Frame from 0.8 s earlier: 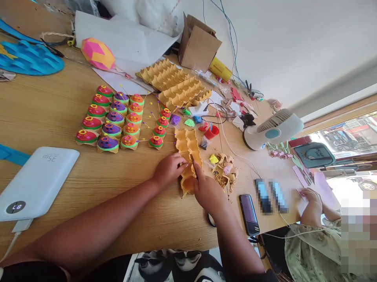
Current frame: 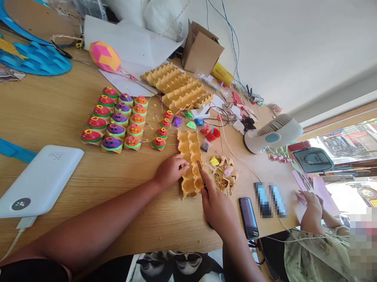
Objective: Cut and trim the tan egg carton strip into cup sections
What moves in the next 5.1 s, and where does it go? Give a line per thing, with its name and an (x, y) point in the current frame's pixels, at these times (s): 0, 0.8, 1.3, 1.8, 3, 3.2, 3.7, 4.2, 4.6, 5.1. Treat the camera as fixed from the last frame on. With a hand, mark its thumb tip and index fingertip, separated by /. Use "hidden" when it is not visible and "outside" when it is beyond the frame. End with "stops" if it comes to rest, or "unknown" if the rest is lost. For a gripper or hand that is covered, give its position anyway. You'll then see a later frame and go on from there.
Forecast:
utility knife: (203, 178) (197, 172) (198, 177) (196, 173) (198, 177) (196, 172) (197, 174) (197, 176) stops
right hand: (204, 191)/(204, 169) (199, 188)/(199, 171) (198, 190)/(198, 174) (196, 186)/(197, 171) (197, 190)/(198, 174) (196, 187)/(197, 171) (197, 189)/(198, 172) stops

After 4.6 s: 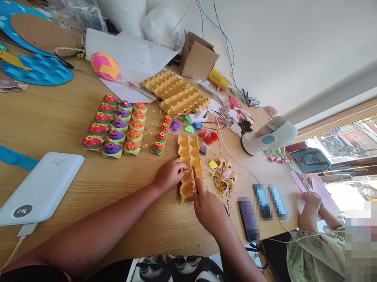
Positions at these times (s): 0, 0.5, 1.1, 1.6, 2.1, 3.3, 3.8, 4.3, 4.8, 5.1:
utility knife: (195, 178) (196, 180) (197, 180) (197, 182) (199, 186) (197, 179) (201, 177) (199, 173) stops
right hand: (196, 191)/(196, 176) (196, 192)/(197, 176) (198, 196)/(198, 181) (199, 198)/(199, 181) (202, 199)/(201, 182) (198, 194)/(198, 178) (204, 187)/(199, 175) (204, 182)/(198, 175) stops

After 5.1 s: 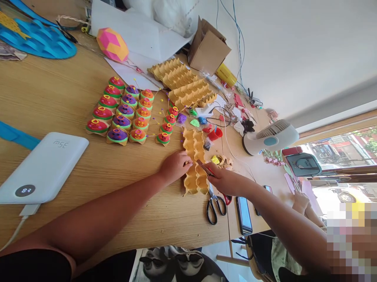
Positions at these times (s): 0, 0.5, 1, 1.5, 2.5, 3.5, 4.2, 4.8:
utility knife: (205, 168) (202, 176) (201, 178) (203, 176) (202, 173) stops
right hand: (209, 177)/(203, 168) (202, 189)/(203, 173) (202, 194)/(202, 178) (206, 190)/(204, 173) (205, 185)/(204, 169) (203, 188)/(203, 169) stops

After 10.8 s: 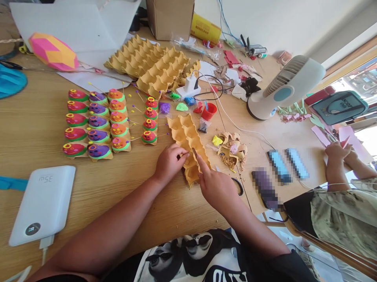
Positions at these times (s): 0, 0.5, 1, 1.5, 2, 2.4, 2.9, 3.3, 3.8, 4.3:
utility knife: (197, 159) (197, 159) (196, 157) (196, 157) (197, 159) (197, 159) (198, 161) (202, 167) (199, 162) (199, 161)
right hand: (201, 174)/(200, 155) (201, 175)/(199, 156) (201, 172)/(200, 154) (200, 172)/(198, 154) (200, 171)/(198, 154) (200, 171)/(199, 154) (201, 176)/(201, 157) (207, 182)/(204, 163) (206, 179)/(203, 157) (204, 176)/(201, 156)

